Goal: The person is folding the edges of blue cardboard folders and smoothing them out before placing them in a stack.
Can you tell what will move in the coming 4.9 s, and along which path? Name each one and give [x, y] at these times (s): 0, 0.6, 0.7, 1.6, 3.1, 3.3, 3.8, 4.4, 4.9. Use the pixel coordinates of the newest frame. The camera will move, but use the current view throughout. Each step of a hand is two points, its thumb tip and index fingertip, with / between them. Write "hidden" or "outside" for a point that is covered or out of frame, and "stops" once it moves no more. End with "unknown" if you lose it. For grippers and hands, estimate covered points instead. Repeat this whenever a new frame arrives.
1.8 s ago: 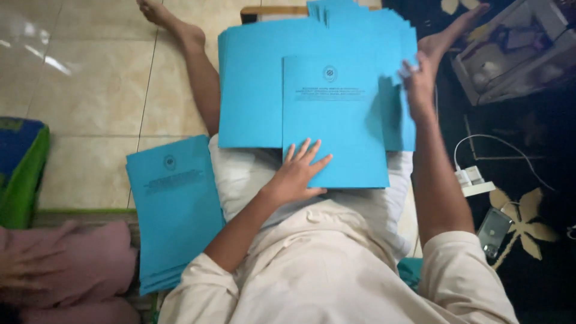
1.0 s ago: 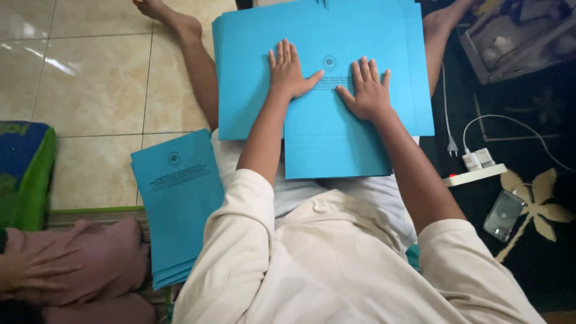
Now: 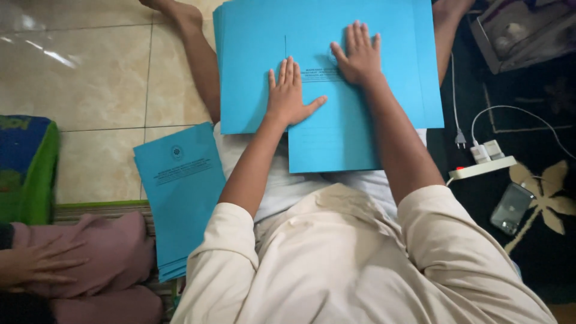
blue cardboard folder: [332, 102] [336, 105] [336, 104] [336, 105] [338, 69] stops
left hand: [326, 98]/[295, 63] [324, 99]/[295, 67] [327, 105]/[299, 73] [332, 117]/[307, 81] [332, 133]/[309, 100] [334, 117]/[309, 88] [321, 72]/[298, 48] [326, 89]/[306, 60] [330, 99]/[314, 71]
right hand: [331, 46]/[348, 26] [346, 109]/[364, 81] [346, 108]/[365, 80] [345, 107]/[365, 80] [345, 71]/[363, 48] [345, 71]/[363, 49] [328, 95]/[348, 68] [340, 92]/[353, 69] [334, 69]/[350, 46]

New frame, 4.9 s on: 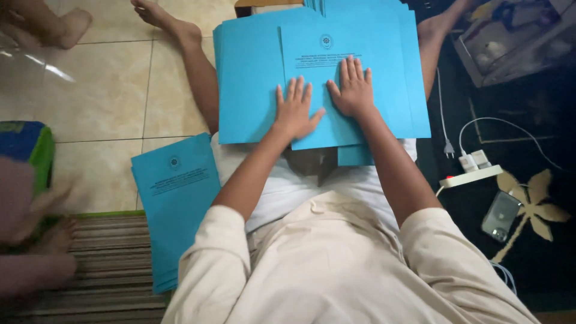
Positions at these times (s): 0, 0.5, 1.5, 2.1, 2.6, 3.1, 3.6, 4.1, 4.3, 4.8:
blue cardboard folder: [333, 85] [334, 82] [300, 103] [183, 204] stops
blue cardboard folder: [267, 79] [267, 79] [267, 79] [323, 75] [324, 75] [320, 65] [317, 66] stops
left hand: [325, 110]/[310, 84] [319, 58]/[292, 35] [255, 120]/[241, 93] [158, 221]/[145, 214] [170, 213]/[147, 213] [284, 152]/[280, 128] [338, 149]/[338, 119] [336, 144]/[337, 118] [338, 138]/[337, 118] [332, 105]/[330, 81]
right hand: [329, 82]/[343, 61] [337, 105]/[351, 80] [338, 121]/[341, 101] [348, 118]/[360, 93] [346, 118]/[359, 93] [337, 102]/[348, 78] [343, 89]/[347, 79] [362, 79]/[349, 76] [372, 76]/[355, 75] [354, 105]/[367, 71]

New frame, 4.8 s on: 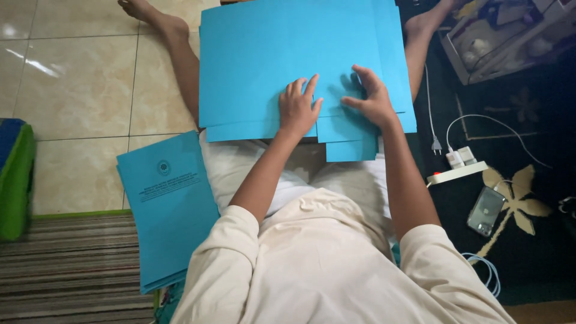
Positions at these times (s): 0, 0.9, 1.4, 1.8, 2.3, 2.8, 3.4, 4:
blue cardboard folder: [300, 59] [300, 59] [298, 61] [296, 58] [297, 62] [296, 63] [273, 80] [278, 88]
left hand: [320, 101]/[317, 77] [326, 148]/[326, 113] [337, 146]/[324, 112] [341, 117]/[323, 90] [328, 127]/[317, 98] [329, 129]/[317, 101] [328, 125]/[316, 95] [333, 122]/[317, 90]
right hand: [342, 102]/[354, 68] [321, 134]/[328, 111] [347, 123]/[357, 107] [346, 124]/[357, 107] [378, 108]/[400, 103] [384, 102]/[384, 96] [352, 140]/[352, 132] [377, 126]/[386, 111]

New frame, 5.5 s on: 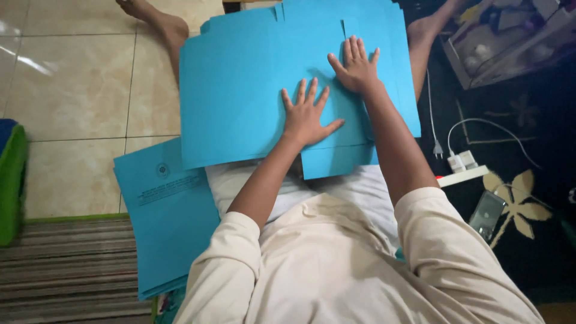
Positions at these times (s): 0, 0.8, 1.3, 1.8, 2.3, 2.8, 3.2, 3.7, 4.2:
left hand: [343, 119]/[327, 85] [340, 121]/[327, 92] [339, 121]/[324, 91] [335, 120]/[314, 92] [336, 122]/[315, 92] [337, 120]/[314, 89] [337, 121]/[315, 90] [332, 133]/[318, 101] [315, 123]/[311, 100]
right hand: [329, 57]/[347, 39] [338, 147]/[356, 119] [350, 172]/[353, 153] [356, 164]/[353, 161] [344, 117]/[357, 94] [341, 52]/[364, 35] [341, 91]/[363, 73] [340, 86]/[357, 60] [367, 76]/[363, 67]

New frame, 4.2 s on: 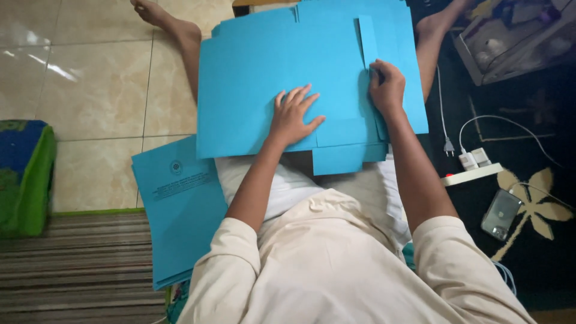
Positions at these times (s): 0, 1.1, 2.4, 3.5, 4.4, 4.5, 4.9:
blue cardboard folder: [290, 87] [290, 101] [292, 111] [289, 115] stops
left hand: [323, 120]/[318, 98] [316, 143]/[313, 117] [328, 69]/[311, 48] [327, 69]/[307, 46] [314, 74]/[298, 49] stops
right hand: [375, 74]/[371, 65] [367, 74]/[379, 57] [369, 83]/[363, 69] [366, 82]/[362, 69] [308, 62]/[318, 48] [312, 60]/[326, 46] [312, 62]/[343, 41]

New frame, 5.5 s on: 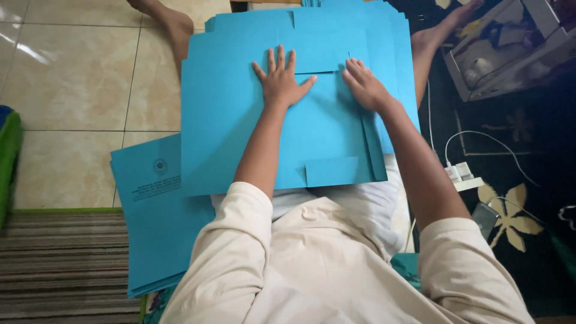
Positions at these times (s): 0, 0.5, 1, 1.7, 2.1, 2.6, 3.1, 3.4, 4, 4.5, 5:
blue cardboard folder: [280, 119] [281, 120] [284, 121] [287, 122] [317, 122] [328, 115] [325, 115] stops
left hand: [316, 77]/[291, 50] [289, 114]/[276, 80] [188, 153]/[161, 132] [185, 146]/[168, 128] [257, 137]/[263, 111] [326, 138]/[321, 105] [322, 111]/[302, 83] [316, 77]/[285, 49] [313, 128]/[289, 90] stops
right hand: [342, 76]/[346, 61] [335, 94]/[344, 62] [339, 93]/[350, 66] [340, 93]/[350, 68] [347, 86]/[358, 67] [399, 58]/[387, 52] [320, 96]/[338, 70] [322, 93]/[341, 67] [271, 79]/[277, 60] [334, 76]/[351, 57] [340, 117]/[358, 95]

